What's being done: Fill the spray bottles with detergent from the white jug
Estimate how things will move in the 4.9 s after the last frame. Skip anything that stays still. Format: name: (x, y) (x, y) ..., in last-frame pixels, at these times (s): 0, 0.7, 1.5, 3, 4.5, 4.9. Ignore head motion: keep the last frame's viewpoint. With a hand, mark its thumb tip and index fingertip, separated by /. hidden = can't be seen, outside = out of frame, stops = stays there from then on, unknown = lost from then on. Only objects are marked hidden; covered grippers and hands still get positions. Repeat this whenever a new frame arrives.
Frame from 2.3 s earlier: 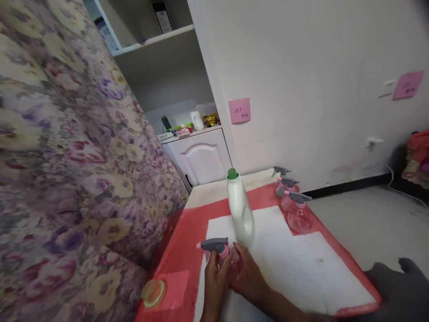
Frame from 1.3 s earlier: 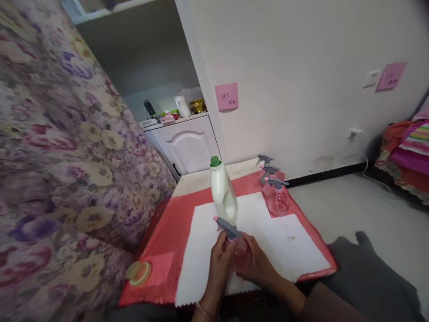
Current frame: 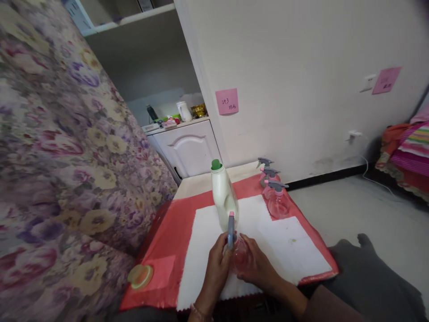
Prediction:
left hand: (234, 244)/(237, 234) (235, 247)/(236, 235) (235, 253)/(230, 234) (237, 253)/(230, 235) (232, 241)/(232, 234) (233, 245)/(234, 238)
right hand: (241, 275)/(242, 236) (236, 246)/(230, 236) (238, 247)/(231, 248) (237, 248)/(235, 245) (232, 247)/(234, 244) (236, 248)/(235, 243)

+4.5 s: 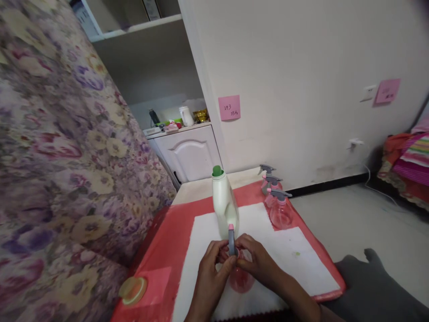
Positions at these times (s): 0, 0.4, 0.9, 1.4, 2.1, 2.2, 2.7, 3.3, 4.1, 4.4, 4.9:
left hand: (234, 255)/(234, 246) (234, 258)/(236, 250) (233, 255)/(237, 251) (232, 259)/(238, 248) (233, 260)/(234, 248) (232, 260)/(233, 249) (230, 259)/(235, 249) (227, 261)/(234, 253) (228, 251)/(233, 246) (234, 249)/(236, 250) (235, 250)/(238, 254)

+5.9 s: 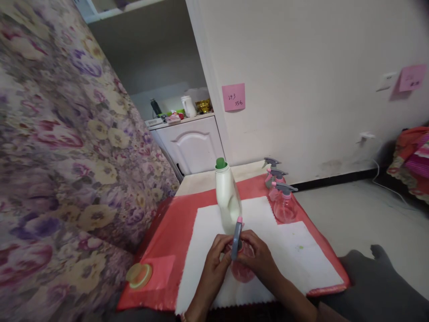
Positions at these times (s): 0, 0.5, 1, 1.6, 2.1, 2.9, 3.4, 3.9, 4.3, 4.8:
translucent pink spray bottle: (243, 266) (244, 264) (245, 266) (241, 270) (240, 273) (238, 278) (239, 277) (240, 275) stops
left hand: (236, 250)/(240, 238) (239, 248)/(243, 238) (240, 249)/(242, 239) (240, 252)/(244, 238) (240, 252)/(242, 241) (239, 252)/(242, 242) (237, 255)/(241, 242) (239, 258)/(240, 240) stops
right hand: (235, 256)/(235, 243) (248, 274)/(245, 244) (256, 261)/(251, 242) (249, 249)/(245, 239) (244, 250)/(240, 239) (233, 245)/(234, 247) (236, 244)/(239, 244) (240, 257)/(233, 246) stops

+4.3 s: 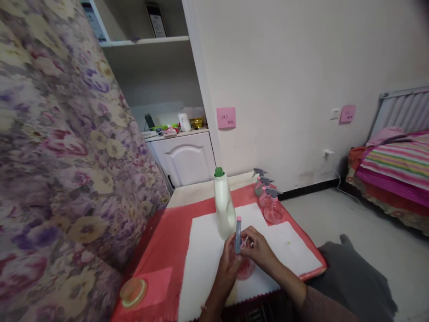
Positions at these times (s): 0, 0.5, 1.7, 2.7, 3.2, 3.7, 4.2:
left hand: (241, 253)/(237, 235) (239, 254)/(233, 235) (241, 252)/(236, 234) (243, 245)/(240, 235) (242, 244)/(240, 235) (239, 248)/(239, 235) (239, 248)/(238, 235)

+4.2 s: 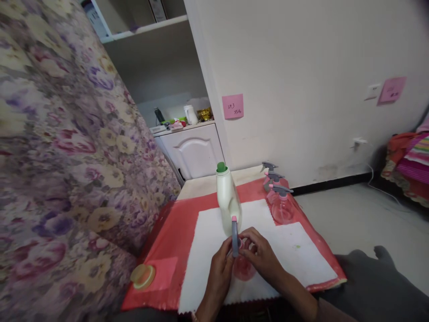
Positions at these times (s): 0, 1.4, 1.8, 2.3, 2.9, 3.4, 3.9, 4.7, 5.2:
right hand: (241, 251)/(238, 241) (247, 245)/(242, 239) (242, 248)/(238, 240) (247, 247)/(242, 240) (245, 245)/(239, 239) (248, 244)/(241, 238) (243, 247)/(237, 237) (240, 254)/(238, 245) (244, 256)/(237, 241)

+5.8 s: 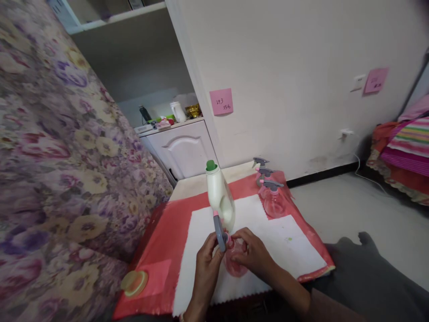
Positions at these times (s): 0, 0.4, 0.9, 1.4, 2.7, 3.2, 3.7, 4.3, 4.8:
translucent pink spray bottle: (236, 260) (237, 260) (236, 261) (236, 261) (232, 269) (229, 271) (230, 270) (233, 265) (236, 262)
grey and pink trigger spray head: (219, 232) (216, 231) (225, 235) (226, 235) (229, 237) (228, 236) (229, 236) (230, 238) (228, 234)
left hand: (226, 243)/(226, 233) (226, 240)/(222, 233) (230, 246)/(230, 239) (229, 247)/(231, 236) (232, 251)/(234, 239) (228, 252)/(229, 234) (224, 249)/(227, 233) (228, 250)/(230, 236) (230, 246)/(230, 236)
right hand: (235, 260)/(231, 242) (236, 260)/(231, 241) (235, 260)/(231, 240) (235, 260)/(232, 240) (232, 250)/(227, 244) (227, 252)/(227, 249) (228, 252)/(226, 244) (236, 252)/(233, 238) (249, 250)/(246, 241)

